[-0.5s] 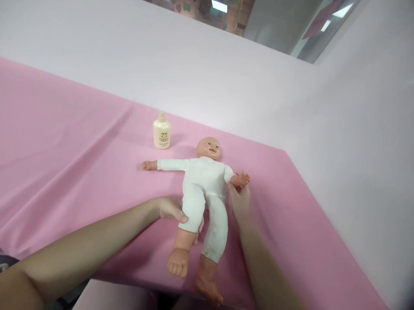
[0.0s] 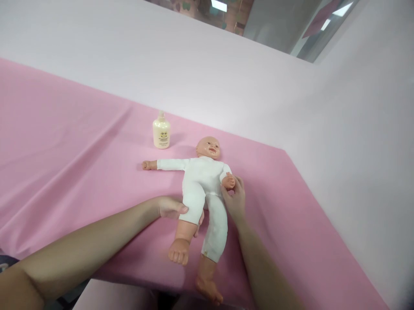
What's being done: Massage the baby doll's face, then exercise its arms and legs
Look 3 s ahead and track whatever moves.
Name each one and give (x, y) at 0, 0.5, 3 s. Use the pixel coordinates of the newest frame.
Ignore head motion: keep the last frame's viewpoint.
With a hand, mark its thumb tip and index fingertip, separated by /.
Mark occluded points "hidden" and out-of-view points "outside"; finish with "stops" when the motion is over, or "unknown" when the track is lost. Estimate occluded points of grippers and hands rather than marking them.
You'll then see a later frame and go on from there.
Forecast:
left hand: (183, 206)/(202, 230) (183, 218)/(196, 234) (177, 238)/(200, 236)

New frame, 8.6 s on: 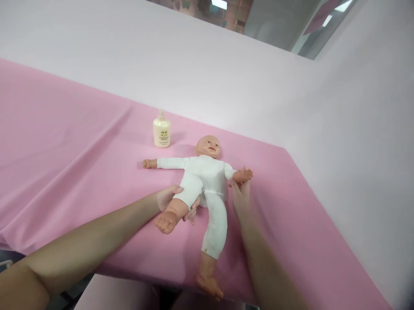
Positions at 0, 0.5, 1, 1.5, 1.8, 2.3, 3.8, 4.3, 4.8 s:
left hand: (179, 185)/(187, 207) (179, 190)/(189, 212) (174, 224)/(186, 237) (176, 217)/(184, 231) (177, 208)/(187, 226) (176, 220)/(188, 232) (178, 240)/(194, 230) unknown
right hand: (230, 176)/(238, 167) (221, 181)/(222, 173) unknown

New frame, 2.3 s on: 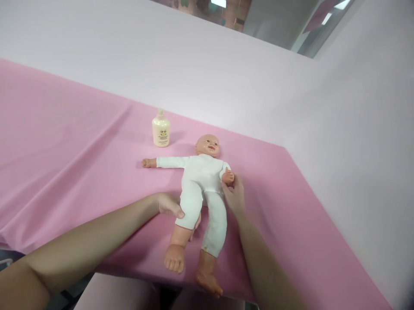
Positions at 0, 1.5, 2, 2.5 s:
left hand: (176, 218)/(188, 230) (178, 238)/(194, 228) unknown

